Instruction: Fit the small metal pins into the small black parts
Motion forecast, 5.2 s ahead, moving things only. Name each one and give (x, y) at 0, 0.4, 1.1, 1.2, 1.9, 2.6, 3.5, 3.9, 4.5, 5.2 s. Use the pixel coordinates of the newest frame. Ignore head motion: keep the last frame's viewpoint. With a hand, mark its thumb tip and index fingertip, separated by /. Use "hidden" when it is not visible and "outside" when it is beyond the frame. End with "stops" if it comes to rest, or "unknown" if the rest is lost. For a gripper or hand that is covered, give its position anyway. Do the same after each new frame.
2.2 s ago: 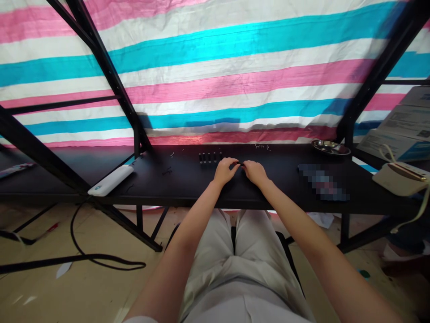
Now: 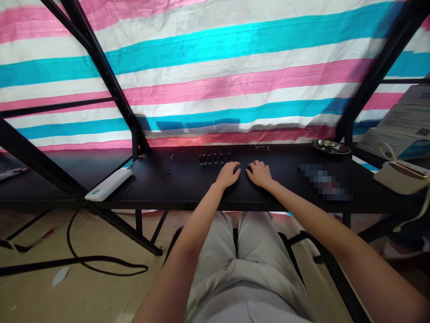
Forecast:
small black part with metal pin: (228, 157) (228, 157) (228, 157) (228, 157) (228, 157) (228, 157) (228, 157) (228, 157) (228, 157) (232, 166)
left hand: (240, 170)/(242, 166) (241, 174)/(244, 169) (241, 174)/(245, 169) (241, 174)/(244, 169) (241, 175)/(244, 170) (215, 158)/(221, 160) (215, 158)/(221, 161) (199, 162)/(198, 159) (204, 158)/(198, 154) (227, 162)/(230, 157)

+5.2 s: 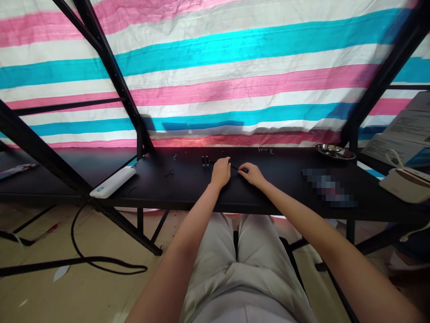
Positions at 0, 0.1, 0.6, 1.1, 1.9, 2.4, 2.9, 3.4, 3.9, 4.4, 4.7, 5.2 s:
small black part with metal pin: (235, 168) (237, 168) (240, 169) (239, 168) (239, 170) (260, 157) (260, 158) (262, 160) stops
small black part with metal pin: hidden hidden hidden hidden hidden hidden hidden hidden (228, 177) (229, 176) (228, 176) (235, 164)
left hand: (230, 164)/(232, 159) (231, 165)/(235, 164) (233, 165)/(235, 169) (233, 166)/(234, 169) (237, 170)/(238, 169) (233, 166)/(234, 167) (232, 166)/(234, 167) (230, 164)/(232, 165) (214, 158)/(219, 159) (215, 158)/(219, 159) (215, 158)/(219, 159) (230, 164)/(232, 163)
right hand: (239, 171)/(238, 171) (241, 171)/(240, 171) (243, 169)/(244, 171) (242, 171)/(241, 171) (239, 173)/(238, 173) (259, 160)/(260, 160) (260, 162)/(260, 162) (262, 165)/(264, 164) (232, 178)/(232, 174) (229, 178)/(228, 175) (230, 176)/(230, 176) (242, 165)/(239, 164)

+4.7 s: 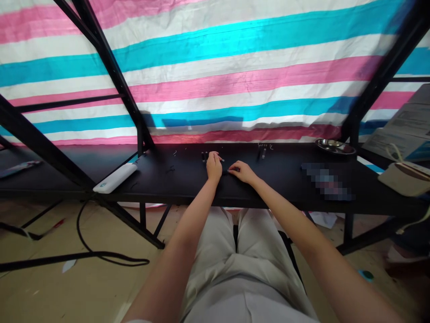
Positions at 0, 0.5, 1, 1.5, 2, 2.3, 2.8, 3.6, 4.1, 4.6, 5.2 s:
small black part with metal pin: (227, 171) (234, 159) (233, 161) (233, 161) (232, 162) (233, 162) (233, 163) (233, 164) (233, 163) (236, 166) (253, 159)
left hand: (215, 154)/(219, 155) (229, 160)/(231, 158) (229, 160)/(230, 162) (227, 158)/(228, 164) (226, 156)/(226, 165) (226, 157)/(226, 165) (225, 156)/(225, 166) (227, 157)/(226, 164) (228, 159)/(228, 164) (235, 166)/(238, 168) (235, 164)/(234, 166)
right hand: (230, 172)/(229, 171) (241, 160)/(238, 160) (240, 164)/(238, 164) (239, 164)/(237, 165) (239, 165)/(237, 165) (238, 165)/(237, 165) (239, 167)/(239, 166) (239, 168)/(238, 168) (238, 168)/(238, 169) (237, 169)/(235, 169) (254, 160)/(255, 161)

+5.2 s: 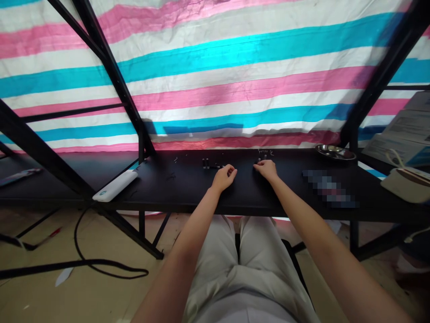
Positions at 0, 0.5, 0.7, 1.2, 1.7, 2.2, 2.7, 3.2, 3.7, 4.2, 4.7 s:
small black part with metal pin: (255, 165) (260, 163) (260, 163) (264, 164) stops
small black part with metal pin: (220, 166) (220, 166) (220, 166) (220, 166) (220, 166) hidden hidden hidden hidden (236, 170) (242, 173)
left hand: (236, 171)/(235, 172) (235, 172)/(234, 176) (234, 173)/(234, 176) (234, 173)/(234, 176) (213, 169)/(214, 161) (221, 171)/(226, 162) (224, 168)/(229, 168) (226, 168)/(231, 168) (230, 165)/(232, 169) (230, 169)/(239, 165) (237, 174)/(240, 174)
right hand: (255, 166)/(256, 167) (260, 164)/(262, 163) (259, 164)/(261, 165) (264, 166)/(266, 166) (264, 168)/(269, 168) (251, 172)/(254, 175) (250, 172)/(253, 176) (251, 172)/(253, 176) (250, 172)/(253, 175) (250, 172)/(253, 175) (247, 173)/(247, 172)

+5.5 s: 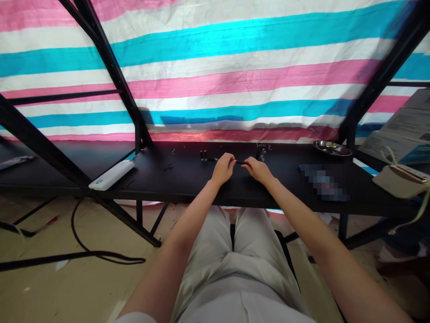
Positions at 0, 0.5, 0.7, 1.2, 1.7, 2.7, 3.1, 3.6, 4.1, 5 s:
small black part with metal pin: (239, 162) (240, 165) (239, 164) (238, 165) (237, 164) (238, 163) (234, 161) (252, 160) (258, 158) hidden
left hand: (234, 161)/(236, 160) (236, 163)/(237, 164) (235, 161)/(235, 165) (235, 159)/(233, 166) (233, 158)/(230, 168) (239, 164)/(237, 164) (237, 164)/(235, 162) (255, 163)/(253, 163) (259, 162)/(256, 162) (222, 157)/(226, 156)
right hand: (242, 165)/(243, 165) (242, 165)/(244, 166) (241, 165)/(243, 167) (240, 167)/(242, 167) (240, 168)/(240, 167) (242, 167)/(242, 167) (258, 157)/(256, 156) (265, 160)/(265, 161) (263, 162)/(264, 163) (268, 158)/(269, 156)

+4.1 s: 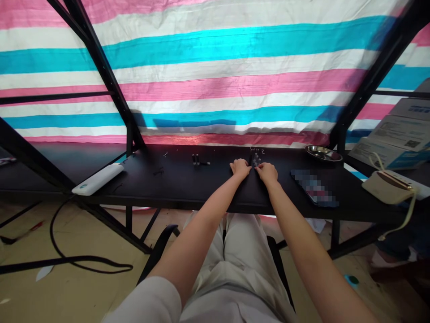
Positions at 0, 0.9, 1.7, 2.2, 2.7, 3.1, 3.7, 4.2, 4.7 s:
small black part with metal pin: (205, 163) hidden (225, 167) (234, 169) (234, 167) (234, 166) (231, 166) (231, 167) (223, 165)
left hand: (252, 167)/(249, 167) (214, 161)/(218, 161) (225, 168)/(226, 167) (233, 172)/(235, 170) (231, 168)/(232, 166) (230, 166)/(231, 167) (226, 164)/(227, 170) (228, 165)/(228, 168) (226, 165)/(225, 164)
right hand: (256, 168)/(257, 168) (260, 163)/(261, 162) (256, 163)/(255, 163) (235, 170)/(235, 172) (241, 166)/(240, 169) (240, 166)/(239, 169) (238, 168)/(237, 167) (236, 171)/(233, 167) (246, 166)/(245, 164)

